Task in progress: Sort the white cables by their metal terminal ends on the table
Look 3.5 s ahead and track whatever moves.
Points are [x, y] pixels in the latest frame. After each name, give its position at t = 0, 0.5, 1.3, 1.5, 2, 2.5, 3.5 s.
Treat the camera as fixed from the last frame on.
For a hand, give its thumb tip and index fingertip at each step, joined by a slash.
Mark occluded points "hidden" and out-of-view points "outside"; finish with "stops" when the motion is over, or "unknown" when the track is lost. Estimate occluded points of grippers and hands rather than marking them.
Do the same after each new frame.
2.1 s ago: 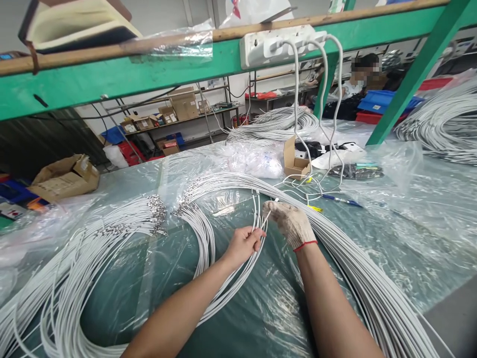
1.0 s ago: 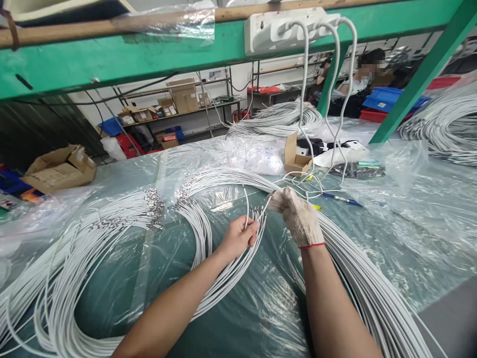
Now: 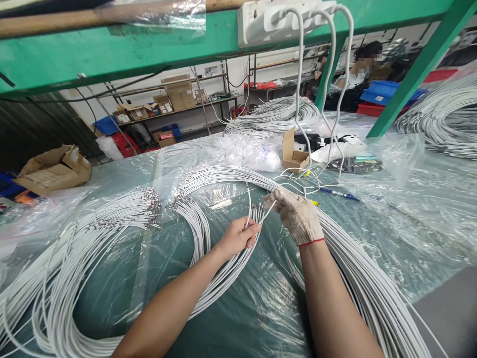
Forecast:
left hand: [264, 226]/[257, 232] [260, 219]/[261, 228] [255, 218]/[262, 227] [257, 219]/[255, 243] [260, 223]/[258, 227] [261, 223]/[260, 231] [261, 223]/[259, 232]
right hand: [276, 193]/[274, 200] [277, 190]/[273, 200] [276, 197]/[276, 200] [273, 192]/[268, 194] [264, 202]/[259, 201] [280, 189]/[267, 196] [292, 187]/[283, 191]

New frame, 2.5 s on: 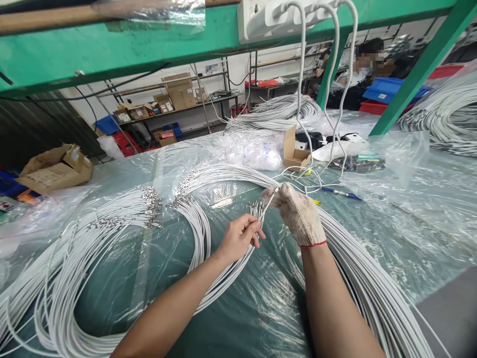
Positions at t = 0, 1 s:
right hand: [281, 188]/[267, 195] [293, 185]/[284, 190]

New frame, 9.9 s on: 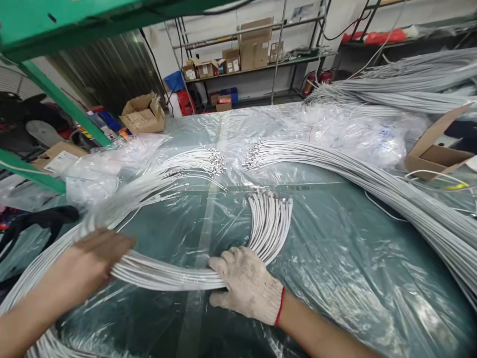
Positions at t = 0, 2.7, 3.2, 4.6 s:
single white cable: hidden [261, 280] [271, 278] [226, 267]
left hand: [110, 266]/[135, 256] [299, 221]/[304, 237] [303, 228]/[296, 244] [243, 193]/[245, 200]

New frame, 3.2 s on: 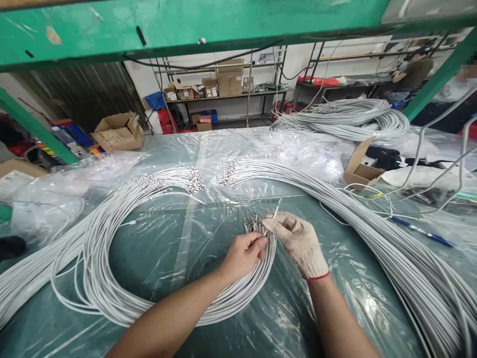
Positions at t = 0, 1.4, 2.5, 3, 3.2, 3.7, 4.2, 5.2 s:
large bundle of white cables: [123, 303] [123, 303] [130, 321] [124, 345] [135, 336] [134, 332] [128, 329] [128, 329]
single white cable: [242, 290] [202, 287] [218, 311] [218, 311] [218, 311] hidden hidden hidden
few white cables with metal ends: hidden hidden hidden hidden hidden hidden [227, 315] [250, 297]
left hand: [270, 239]/[266, 254] [220, 209]/[222, 216] [202, 353]/[189, 319] outside/[201, 354] [231, 333]/[203, 346] [245, 287]/[237, 298] [265, 215]/[269, 220] [289, 236]/[293, 260]
right hand: [264, 222]/[264, 221] [303, 204]/[295, 210] unknown

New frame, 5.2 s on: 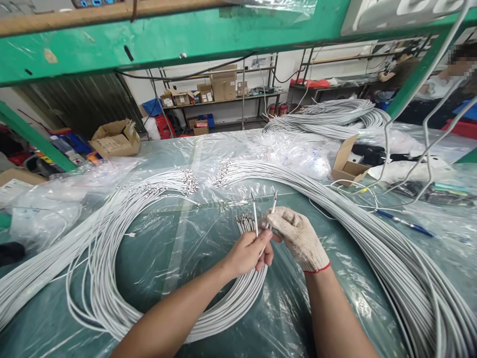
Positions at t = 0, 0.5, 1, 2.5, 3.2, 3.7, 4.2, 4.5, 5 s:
few white cables with metal ends: [237, 288] [235, 291] [243, 291] [242, 291] [228, 291] [197, 294] [207, 293] [213, 285] [213, 285]
left hand: [273, 229]/[279, 253] [270, 229]/[272, 241] [274, 234]/[270, 246] [277, 233]/[278, 255] [277, 236]/[281, 253] [198, 206]/[200, 209] [217, 241]/[213, 244] [255, 281]/[244, 281] [248, 263]/[246, 264]
right hand: [268, 220]/[267, 222] [265, 222]/[263, 219] [298, 200]/[285, 204] [268, 217]/[264, 215] [288, 206]/[278, 210] [266, 213]/[260, 216] unknown

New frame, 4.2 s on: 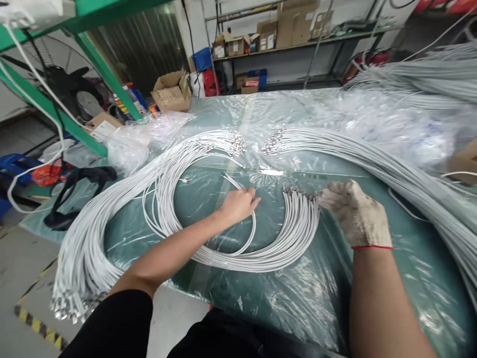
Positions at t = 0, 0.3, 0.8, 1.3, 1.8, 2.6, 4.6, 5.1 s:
few white cables with metal ends: [250, 241] [260, 235] stops
few white cables with metal ends: hidden hidden [266, 247] [274, 238] [275, 234] [286, 242] [292, 244] [292, 244]
left hand: [260, 203]/[254, 205] [294, 247]/[281, 243] [293, 229]/[290, 230] [315, 202]/[311, 206] [310, 191]/[316, 192] [327, 204]/[318, 211] [332, 208]/[326, 222] [332, 207]/[328, 223]

